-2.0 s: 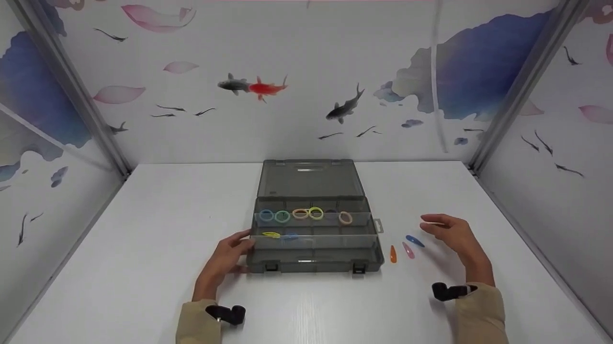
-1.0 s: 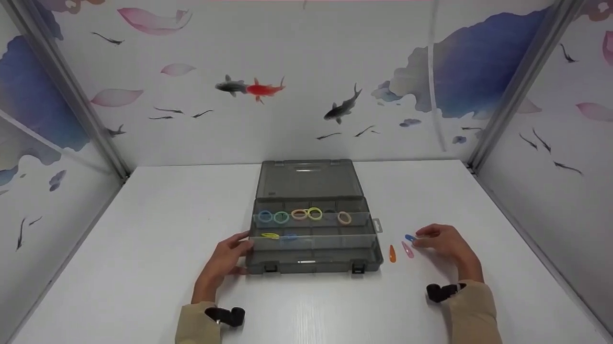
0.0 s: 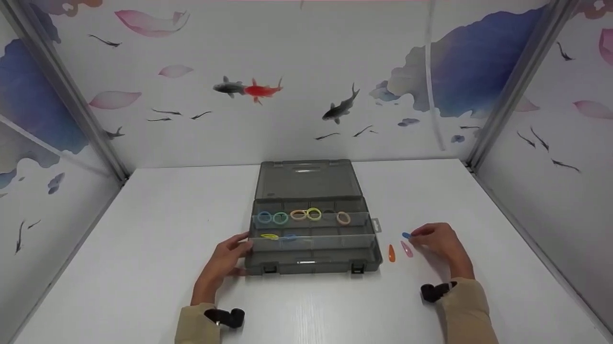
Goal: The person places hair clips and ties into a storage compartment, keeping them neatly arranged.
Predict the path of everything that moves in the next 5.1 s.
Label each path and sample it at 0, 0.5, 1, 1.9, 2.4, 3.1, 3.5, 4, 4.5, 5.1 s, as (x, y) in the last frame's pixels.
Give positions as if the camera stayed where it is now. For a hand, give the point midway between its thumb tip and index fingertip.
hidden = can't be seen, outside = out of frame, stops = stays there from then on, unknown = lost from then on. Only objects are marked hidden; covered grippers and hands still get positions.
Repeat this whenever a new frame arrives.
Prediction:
blue hair clip: (408, 236) (408, 235) (401, 214) (332, 200) (303, 220) (304, 231) (303, 234) stops
right hand: (414, 238) (415, 238) (408, 218) (342, 204) (312, 223) (310, 232) (312, 233) (317, 224) (346, 227) (380, 229)

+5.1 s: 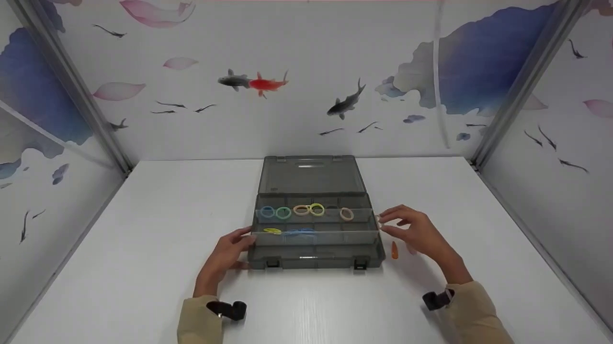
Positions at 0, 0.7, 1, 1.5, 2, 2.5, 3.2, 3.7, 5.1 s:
orange hair clip: (395, 250) (395, 250) (395, 251) (391, 252) (392, 248) (388, 232) (352, 211) (334, 214) (329, 230)
right hand: (384, 226) (395, 245) (398, 249) (397, 252) (398, 250) (394, 235) (359, 213) (341, 217) (333, 223)

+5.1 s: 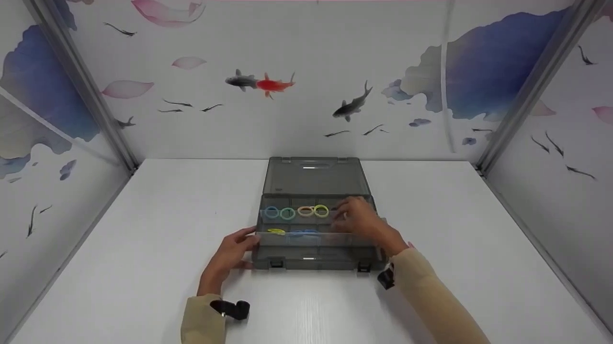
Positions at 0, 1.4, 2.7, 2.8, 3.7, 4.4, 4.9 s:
pink hair clip: (414, 250) (414, 250) (413, 246) (412, 246) (411, 247) (389, 217) (355, 214)
right hand: (337, 225) (408, 227) (419, 251) (420, 253) (420, 252) (396, 220) (365, 218)

